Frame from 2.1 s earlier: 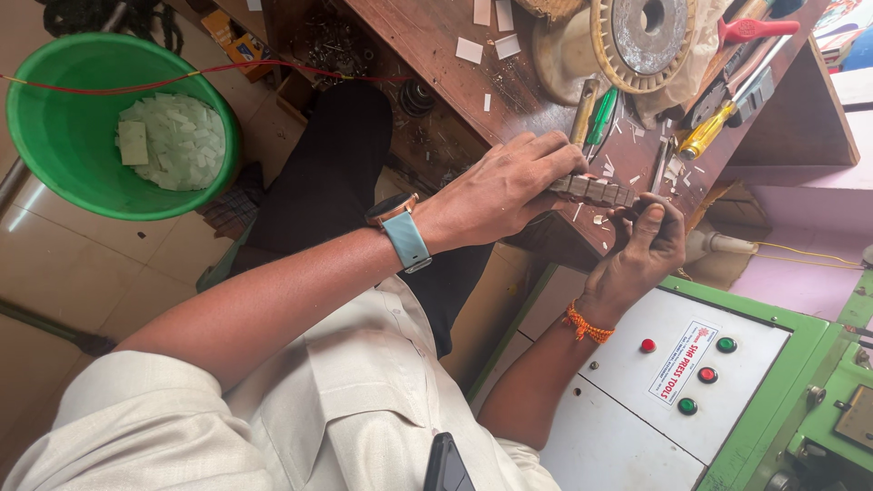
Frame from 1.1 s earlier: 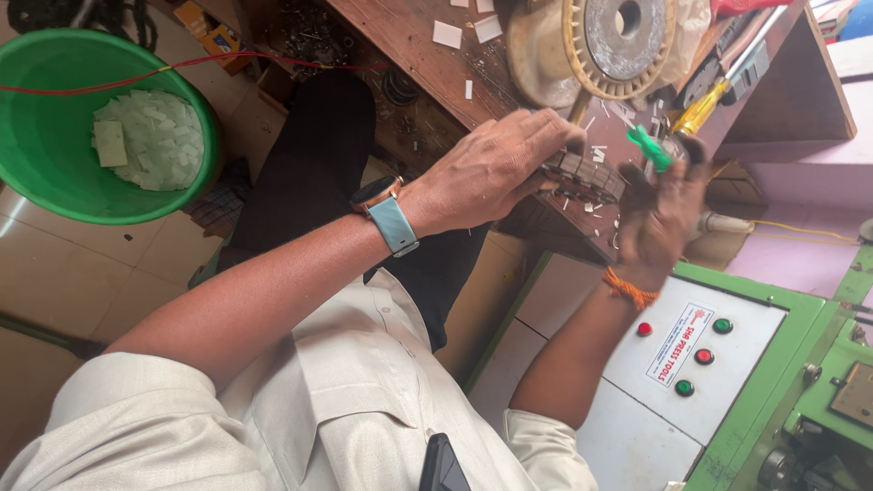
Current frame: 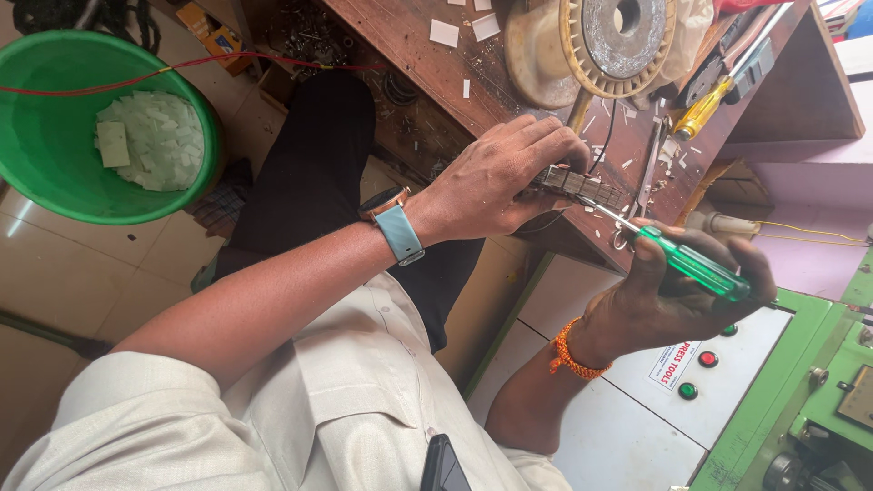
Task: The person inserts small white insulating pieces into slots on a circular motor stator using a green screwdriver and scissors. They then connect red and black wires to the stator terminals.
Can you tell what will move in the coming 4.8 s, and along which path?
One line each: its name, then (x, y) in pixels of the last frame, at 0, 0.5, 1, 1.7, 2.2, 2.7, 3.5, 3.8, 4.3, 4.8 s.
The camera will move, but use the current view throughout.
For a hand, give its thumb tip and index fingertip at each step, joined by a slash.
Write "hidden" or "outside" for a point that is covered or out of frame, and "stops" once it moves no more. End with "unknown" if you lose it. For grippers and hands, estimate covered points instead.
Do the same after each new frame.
round motor stator with copper coils and shaft: (578, 185) (581, 190) (566, 209) (555, 233) (515, 253) (535, 287) (785, 149) (661, 72) (596, 47) (596, 47)
green-handled screwdriver: (678, 255) (678, 240) (695, 314) (645, 307) (603, 238) (583, 252) (742, 138) (823, 80) (523, 348) (516, 255)
black smartphone: (443, 466) (443, 466) (443, 466) (443, 466) (443, 466) (443, 466) (443, 466) (443, 466) (422, 432) (444, 364)
cream plastic spool stand: (592, 35) (592, 35) (589, 52) (585, 83) (539, 89) stops
left hand: (565, 209)/(577, 167) (572, 212)/(590, 166) (558, 234)/(606, 172) (538, 260)/(594, 202) (498, 266)/(533, 243) (497, 313)/(523, 304) (502, 307)/(543, 279) (480, 268)/(511, 213) (484, 224)/(499, 175) (394, 167)/(449, 175)
right hand: (657, 230)/(750, 247) (644, 219)/(712, 217) (680, 304)/(702, 289) (627, 283)/(656, 283) (573, 232)/(601, 211) (598, 248)/(561, 224) outside (776, 45)/(778, 32) (534, 379)/(447, 355) (475, 280)/(444, 290)

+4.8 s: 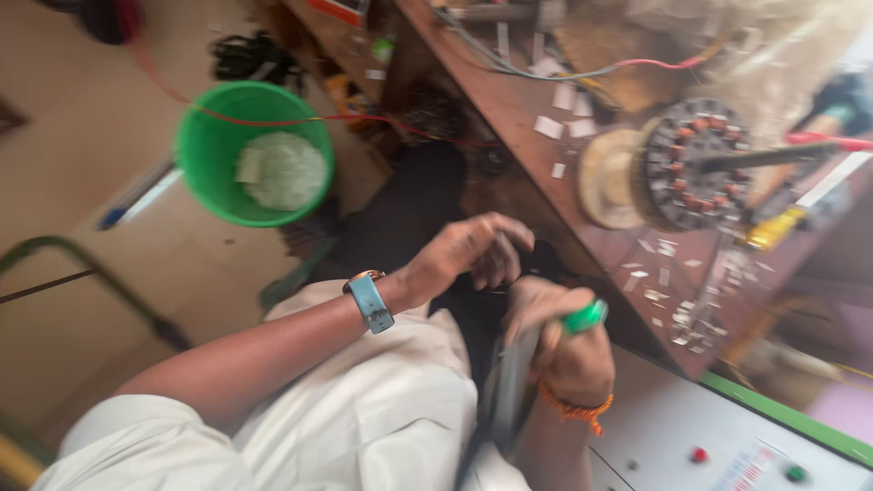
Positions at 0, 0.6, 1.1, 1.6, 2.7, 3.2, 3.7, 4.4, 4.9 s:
green-handled screwdriver: (582, 318) (467, 245) hidden hidden (706, 235) stops
black smartphone: (502, 398) (398, 196) (309, 50) hidden outside stops
left hand: (494, 220)/(532, 239) (324, 151)/(405, 136) outside outside unknown
right hand: (548, 325)/(513, 332) (434, 245)/(439, 198) (551, 301)/(543, 300) (600, 324)/(604, 319) (700, 408)/(726, 401) (716, 336)/(730, 322) (644, 348)/(645, 328) (687, 231)/(713, 205) (706, 162)/(701, 152)

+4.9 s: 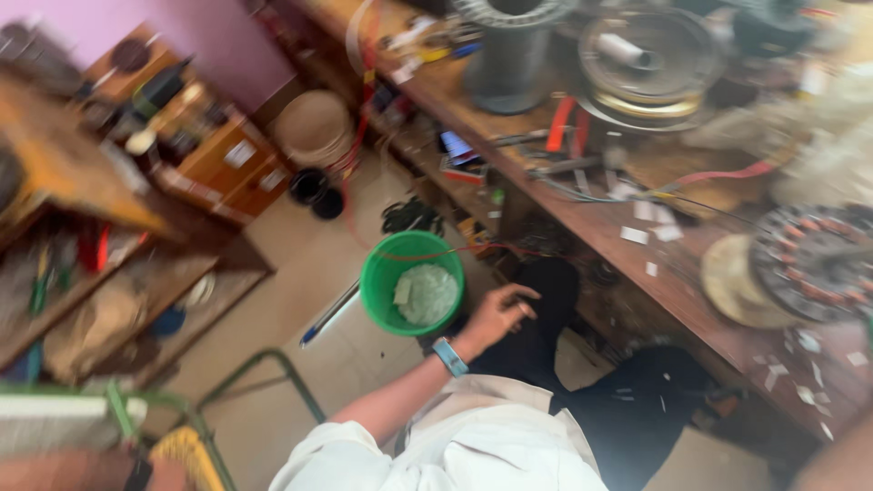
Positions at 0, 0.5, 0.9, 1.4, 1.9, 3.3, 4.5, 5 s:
red test wire with two probes: (450, 251) (408, 244) (475, 230) (521, 330) (539, 375) (602, 401) (681, 298) (679, 295)
left hand: (527, 304)/(536, 287) (433, 252)/(437, 240) (509, 232)/(510, 227) (453, 334)/(456, 327) (542, 326)/(555, 304) (592, 297)/(599, 280) (636, 227)/(664, 222) (633, 225)/(659, 217)

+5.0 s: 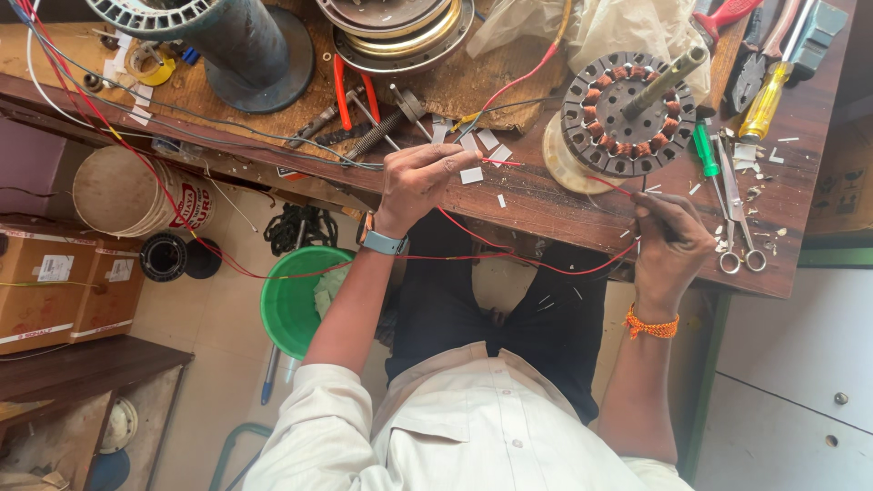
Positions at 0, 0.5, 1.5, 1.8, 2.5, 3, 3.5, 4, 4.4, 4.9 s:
red test wire with two probes: (507, 254) (503, 253) (492, 250) (488, 250) (492, 252) (496, 253) (491, 254) (485, 247) stops
left hand: (462, 167)/(476, 152) (458, 168)/(477, 153) (452, 156)/(472, 134) (454, 154)/(473, 133) (448, 145)/(471, 134) stops
right hand: (637, 205)/(641, 196) (633, 200)/(635, 191) (625, 202)/(625, 192) (630, 215)/(633, 207) (647, 228)/(657, 218) (663, 225)/(669, 217) (647, 226)/(653, 218) (617, 208)/(627, 203) (611, 194)/(622, 186) (609, 200)/(617, 194)

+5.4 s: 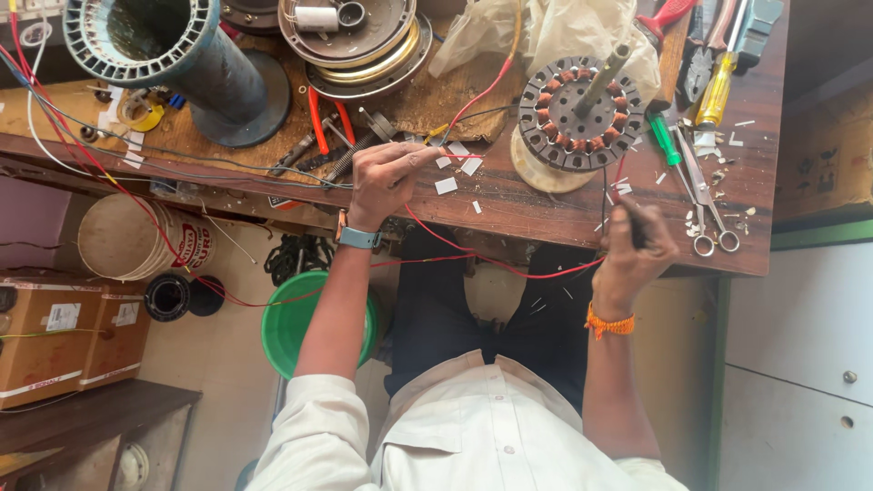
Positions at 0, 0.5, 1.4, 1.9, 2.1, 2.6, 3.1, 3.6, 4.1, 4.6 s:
left hand: (421, 159)/(439, 147) (422, 161)/(440, 148) (420, 164)/(440, 151) (420, 165)/(440, 150) (422, 164)/(443, 151) (417, 164)/(433, 154) (436, 172)/(458, 161) (438, 173)/(454, 158) (435, 171)/(455, 154) (441, 164)/(453, 152)
right hand: (622, 207)/(624, 198) (608, 212)/(612, 209) (582, 190)/(591, 184) (582, 186)/(588, 180) (580, 187)/(587, 180) (581, 187)/(587, 183) (581, 190)/(585, 186) (579, 188)/(584, 185) (591, 201)/(592, 199) (627, 207)/(629, 196)

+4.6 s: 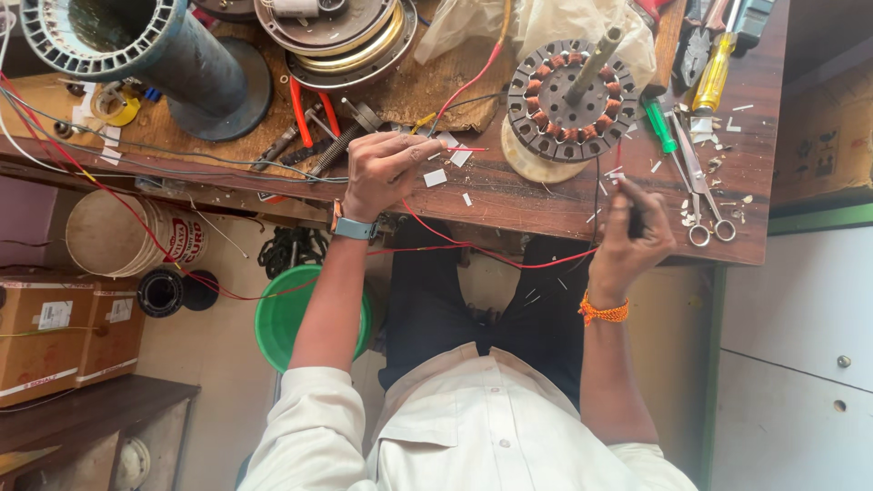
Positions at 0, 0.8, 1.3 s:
red test wire with two probes: (464, 245) (449, 249) (441, 276)
left hand: (428, 154)/(441, 142) (367, 209)/(346, 179) (473, 306)/(480, 291)
right hand: (620, 196)/(622, 184) (591, 257)/(614, 244) (476, 270)/(506, 268)

